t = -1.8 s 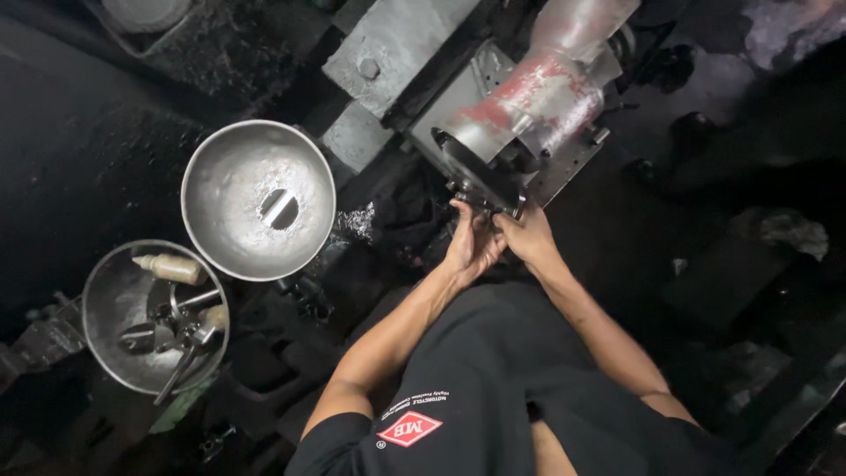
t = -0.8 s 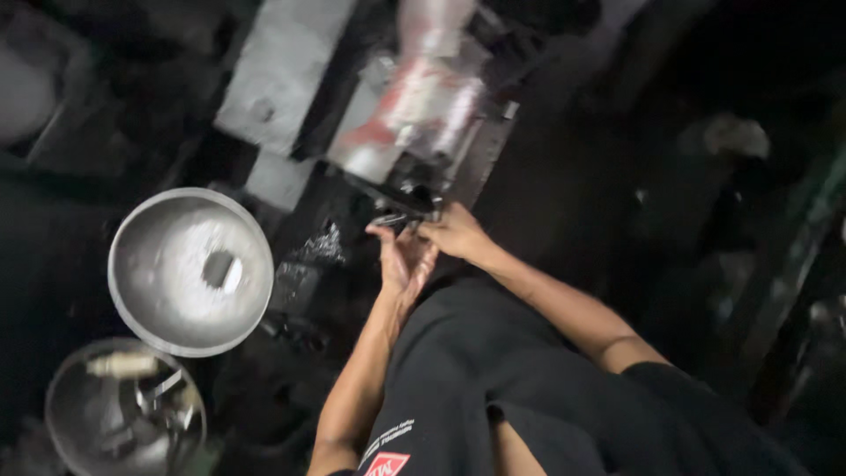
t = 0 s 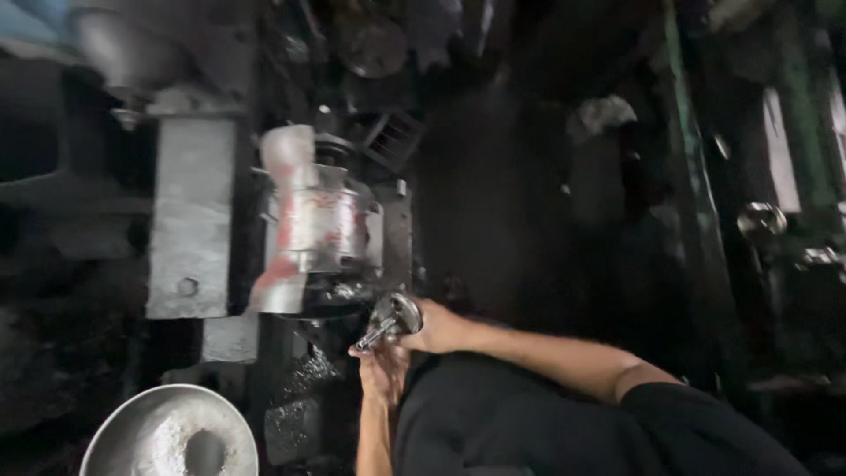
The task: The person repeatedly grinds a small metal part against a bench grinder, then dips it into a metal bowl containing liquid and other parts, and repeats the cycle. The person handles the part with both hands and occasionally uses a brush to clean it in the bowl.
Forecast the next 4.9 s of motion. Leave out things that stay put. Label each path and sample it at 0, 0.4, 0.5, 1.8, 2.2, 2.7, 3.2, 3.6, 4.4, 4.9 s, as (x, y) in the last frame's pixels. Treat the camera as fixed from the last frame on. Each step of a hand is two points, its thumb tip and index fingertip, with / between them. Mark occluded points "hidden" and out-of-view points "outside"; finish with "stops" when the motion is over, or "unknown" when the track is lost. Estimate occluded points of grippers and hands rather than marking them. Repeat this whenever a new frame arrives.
round metal crank half with shaft: (394, 317) (362, 304) (371, 312) (430, 279) (442, 299) (446, 274) (391, 413) outside outside outside
left hand: (350, 334)/(386, 310) (328, 325)/(376, 304) (341, 328)/(386, 310) (395, 294)/(434, 275) (442, 285)/(455, 280) (445, 263)/(454, 263) (384, 389)/(392, 380) outside outside outside
right hand: (396, 339)/(385, 306) (379, 315)/(383, 312) (384, 319)/(388, 310) (433, 290)/(431, 270) (433, 303)/(420, 285) (424, 275)/(432, 268) (375, 426)/(362, 420) outside outside outside

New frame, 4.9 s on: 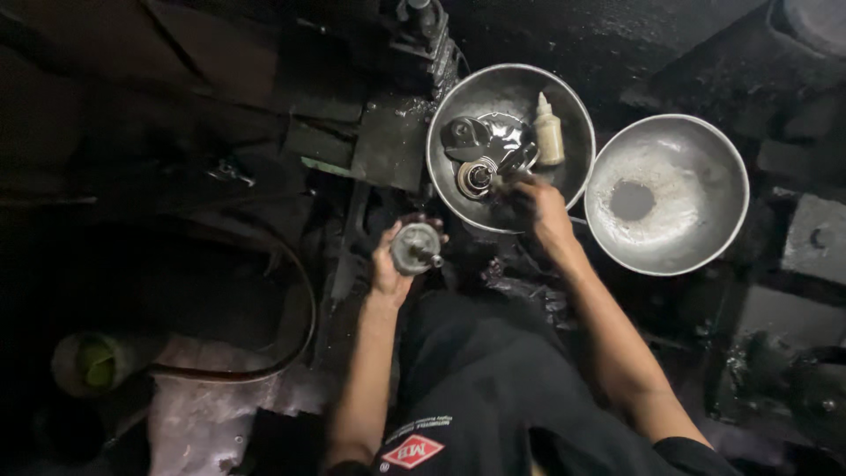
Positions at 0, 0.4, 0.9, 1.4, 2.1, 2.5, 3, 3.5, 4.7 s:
round metal crank half with shaft: (416, 249) (491, 185) (499, 178) (477, 153) (493, 173) (496, 187) (499, 183) (471, 167) (427, 173)
dark-handled cleaning brush: (516, 188) (567, 172) (577, 146) (506, 206) (585, 135) (546, 155) (576, 138) (496, 213) (504, 221)
left hand: (393, 220)/(423, 216) (480, 150)/(499, 144) (487, 144)/(515, 152) (454, 128)/(483, 121) (473, 146)/(498, 142) (464, 149)/(508, 159) (461, 147)/(509, 157) (447, 133)/(485, 132) (434, 167)/(430, 141)
right hand: (521, 204)/(509, 183) (547, 191)/(551, 177) (555, 158)/(555, 146) (513, 217)/(505, 187) (551, 148)/(562, 140) (555, 159)/(563, 151) (556, 151)/(564, 142) (514, 223)/(493, 202) (513, 227)/(509, 197)

